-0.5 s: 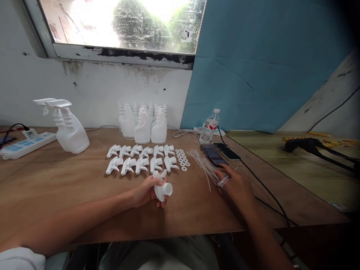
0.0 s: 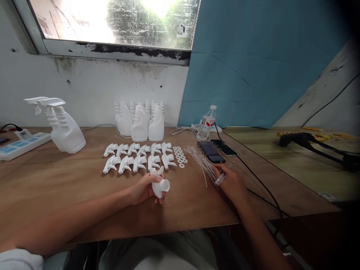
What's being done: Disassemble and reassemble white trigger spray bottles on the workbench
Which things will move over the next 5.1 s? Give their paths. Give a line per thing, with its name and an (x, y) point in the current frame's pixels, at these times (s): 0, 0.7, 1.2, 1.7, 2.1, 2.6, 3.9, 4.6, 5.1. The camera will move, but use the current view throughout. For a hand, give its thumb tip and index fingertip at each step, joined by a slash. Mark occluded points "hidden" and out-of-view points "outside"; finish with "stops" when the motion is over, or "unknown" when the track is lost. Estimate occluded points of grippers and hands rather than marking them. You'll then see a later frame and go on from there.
white trigger spray head: (159, 184) (159, 185) (159, 185) (159, 185) (160, 184) (158, 181) (156, 177) (155, 175) (155, 179)
clear-handled screwdriver: (222, 178) (219, 174) (216, 177) (218, 175) (217, 175) (227, 175) (183, 184) (184, 181) (184, 174)
left hand: (161, 180)/(162, 180) (161, 180)/(162, 180) (161, 180)/(162, 181) (161, 180)/(163, 180) (161, 180)/(163, 180) (157, 176)/(161, 176) (161, 170)/(159, 172) (160, 169)/(159, 171) (160, 173)/(157, 174)
right hand: (214, 168)/(212, 167) (207, 171)/(219, 170) (207, 173)/(217, 173) (211, 174)/(214, 172) (210, 173)/(212, 172) (207, 161)/(198, 157) (169, 180)/(174, 183) (169, 178)/(176, 181) (168, 175)/(176, 178)

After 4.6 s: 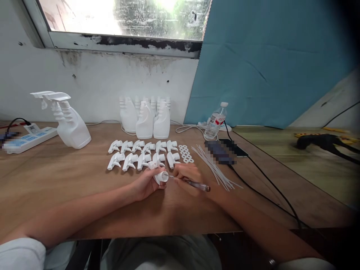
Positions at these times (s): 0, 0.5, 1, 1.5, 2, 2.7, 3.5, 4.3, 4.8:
white trigger spray head: (160, 175) (160, 179) (157, 176) (157, 175) (158, 175) (158, 175) (158, 176) (159, 176) (103, 152)
clear-handled screwdriver: (192, 183) (191, 176) (188, 185) (183, 196) (209, 153) (205, 153) (202, 152) (201, 154) (218, 167)
small white ring gasket: hidden hidden (159, 177) (158, 174) (187, 151) (196, 165) (194, 167) (194, 165) (195, 164)
left hand: (165, 169)/(164, 171) (166, 173)/(162, 174) (163, 170)/(160, 173) (162, 167)/(159, 172) (162, 167)/(161, 170) (162, 167)/(161, 171) (162, 167)/(161, 170) (164, 167)/(162, 173) (107, 155)/(109, 150)
right hand: (175, 179)/(183, 183) (174, 177)/(182, 179) (172, 181)/(176, 185) (167, 187)/(164, 189) (190, 150)/(188, 154) (192, 153)/(197, 159) (190, 154)/(196, 160) (188, 154)/(192, 160) (196, 163)/(197, 171)

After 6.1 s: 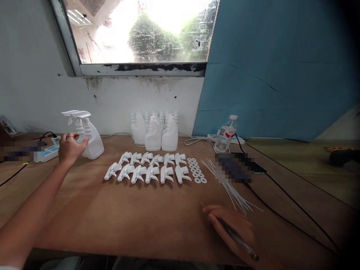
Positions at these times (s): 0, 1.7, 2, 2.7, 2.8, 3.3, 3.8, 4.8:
clear-handled screwdriver: (232, 232) (236, 233) (299, 234) (314, 232) (313, 232) (282, 229) (203, 237) (231, 225)
white plastic bottle body: (92, 142) (149, 209) (125, 164) (136, 137) stops
white trigger spray head: (82, 116) (227, 227) (269, 220) (283, 204) (282, 205) (257, 203) (186, 218) (172, 235)
thin translucent dip tube: hidden hidden (219, 188) (213, 155) (213, 159) (202, 158) (181, 187) (228, 192)
left hand: (90, 140)/(81, 138) (141, 196)/(157, 187) (126, 149)/(133, 152) (135, 142)/(132, 138) (135, 142)/(133, 137) (144, 146)/(143, 145) (191, 237)/(197, 206) (185, 249)/(182, 237)
right hand: (215, 218)/(206, 218) (216, 237)/(201, 221) (249, 223)/(250, 210) (265, 205)/(280, 193) (266, 204)/(277, 192) (245, 203)/(250, 196) (182, 248)/(185, 211) (239, 227)/(222, 221)

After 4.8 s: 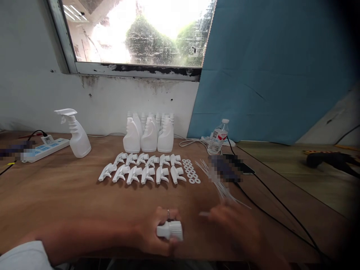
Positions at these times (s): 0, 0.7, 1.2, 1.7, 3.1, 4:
clear-handled screwdriver: (222, 221) (233, 200) (203, 217) (200, 229) (199, 230) (186, 231)
white trigger spray head: (169, 230) (162, 201) (162, 203) stops
left hand: (179, 246)/(177, 235) (162, 183)/(166, 197) (166, 185)/(164, 199) (169, 188)/(163, 198) (168, 189)/(166, 203) (168, 187)/(166, 203)
right hand: (230, 223)/(214, 218) (243, 197)/(213, 191) (189, 214)/(188, 210) (187, 216)/(188, 230) (184, 229)/(171, 213) (172, 242)/(170, 227)

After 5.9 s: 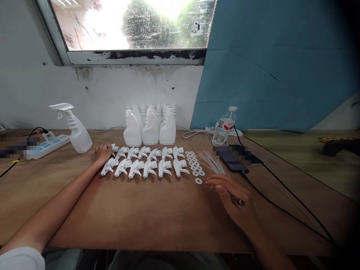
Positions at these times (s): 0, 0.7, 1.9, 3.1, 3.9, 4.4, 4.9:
clear-handled screwdriver: (232, 197) (233, 197) (247, 198) (270, 221) (303, 207) (298, 210) (224, 224)
white plastic bottle body: (80, 137) (80, 137) (75, 128) (104, 154) (114, 134) (119, 126) (119, 126)
white trigger spray head: (63, 109) (63, 109) (69, 99) (252, 188) (277, 186) (254, 194) (191, 208)
thin translucent dip tube: hidden hidden hidden (207, 166) (238, 126) (249, 124) (249, 153)
left hand: (111, 146)/(111, 150) (104, 149)/(104, 148) (83, 139)/(74, 140) (95, 142)/(97, 146) unknown
right hand: (217, 185)/(208, 185) (217, 185)/(208, 185) (234, 180)/(221, 183) (246, 194)/(238, 184) (263, 181)/(277, 168) (250, 182)/(254, 178) (200, 208)/(209, 212)

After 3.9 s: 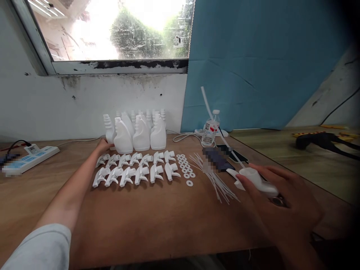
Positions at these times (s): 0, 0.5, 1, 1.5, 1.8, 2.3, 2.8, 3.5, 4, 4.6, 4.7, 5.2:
clear-handled screwdriver: (274, 199) (269, 202) (209, 223) (213, 217) (223, 198) (233, 179) (217, 182) (207, 185) (208, 185) (208, 186) (207, 186) (211, 202)
white plastic bottle body: (102, 144) (108, 134) stops
white trigger spray head: (253, 181) (233, 191) (173, 211) (161, 213) (154, 209) (152, 200) (154, 199) stops
thin translucent dip tube: (218, 129) (225, 127) (227, 153) (255, 201) (233, 190) (215, 181) (203, 172) hidden hidden hidden hidden hidden
right hand: (242, 178)/(251, 165) (230, 180)/(234, 176) (187, 210)/(196, 213) (186, 207)/(183, 212) unknown

